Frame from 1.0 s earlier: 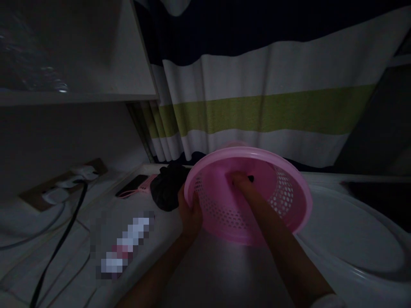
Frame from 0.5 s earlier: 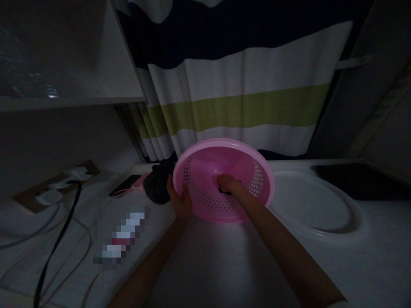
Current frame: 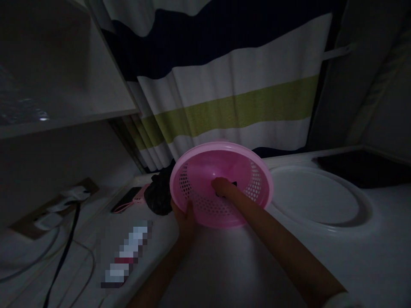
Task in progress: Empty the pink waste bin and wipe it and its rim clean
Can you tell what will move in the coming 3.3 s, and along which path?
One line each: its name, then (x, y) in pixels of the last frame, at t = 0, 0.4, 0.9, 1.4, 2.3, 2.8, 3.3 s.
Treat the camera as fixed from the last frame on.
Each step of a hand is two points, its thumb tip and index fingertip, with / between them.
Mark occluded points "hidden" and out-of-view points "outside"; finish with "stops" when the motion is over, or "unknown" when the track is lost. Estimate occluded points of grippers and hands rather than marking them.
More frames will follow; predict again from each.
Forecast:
small dark cleaning cloth: (226, 189) (225, 183) (227, 177) (229, 171) (230, 171) (231, 172) (220, 182)
left hand: (191, 200)/(175, 192) (195, 208)/(177, 195) (201, 216)/(188, 199) (203, 220)/(192, 204) (198, 170)/(188, 149) (190, 165)/(190, 162) (188, 167)/(188, 164)

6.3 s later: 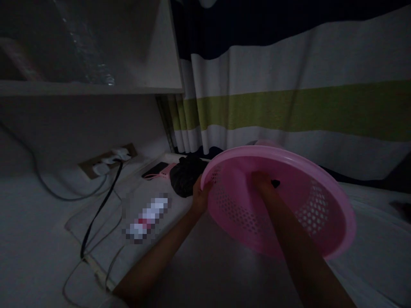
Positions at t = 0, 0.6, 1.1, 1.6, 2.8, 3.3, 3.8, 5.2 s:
small dark cleaning cloth: (274, 183) (267, 191) hidden hidden (243, 173) (243, 173) hidden (243, 170)
left hand: (212, 180)/(212, 172) (226, 214)/(223, 195) (225, 215)/(222, 194) (218, 210)/(218, 199) stops

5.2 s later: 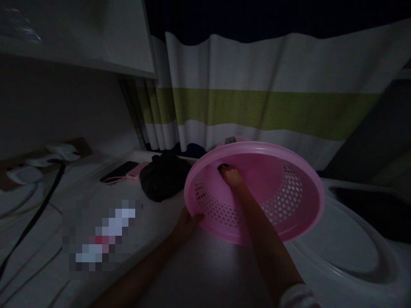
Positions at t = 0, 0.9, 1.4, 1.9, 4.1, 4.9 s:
small dark cleaning cloth: (223, 168) (224, 170) (233, 164) (243, 157) hidden (244, 174)
left hand: (203, 212)/(202, 199) (209, 210)/(204, 199) (205, 206)/(205, 199) (203, 205)/(202, 198) stops

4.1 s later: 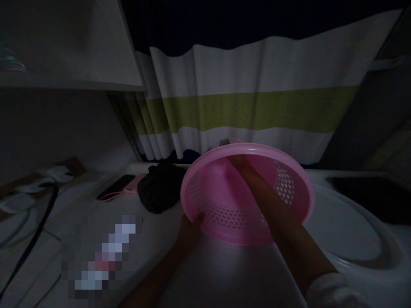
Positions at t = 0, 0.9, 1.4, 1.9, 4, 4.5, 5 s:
pink perforated waste bin: (247, 193) (245, 191) (247, 192) (253, 190) (257, 185) (250, 187) (247, 189)
small dark cleaning cloth: hidden (242, 175) (243, 166) (245, 156) (250, 155) (247, 174) (249, 174)
right hand: (221, 149)/(222, 151) (226, 177)/(228, 176) unknown

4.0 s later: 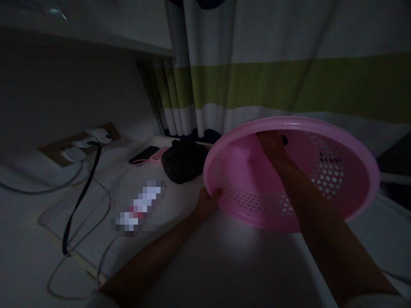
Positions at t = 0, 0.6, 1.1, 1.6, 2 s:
pink perforated waste bin: (289, 174) (278, 174) (275, 176) (277, 177) (281, 178)
small dark cleaning cloth: (283, 140) (272, 162) (274, 162) (277, 162) (279, 162)
right hand: (263, 134)/(259, 136) (257, 159)/(257, 160) unknown

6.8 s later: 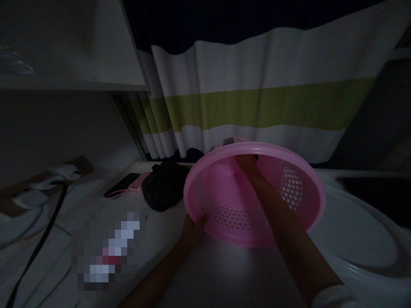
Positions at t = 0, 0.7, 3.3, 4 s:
small dark cleaning cloth: (256, 157) (246, 174) hidden (237, 173)
right hand: (231, 157)/(233, 150) (232, 175)/(232, 175) (222, 150)/(224, 144) (222, 176)/(222, 177)

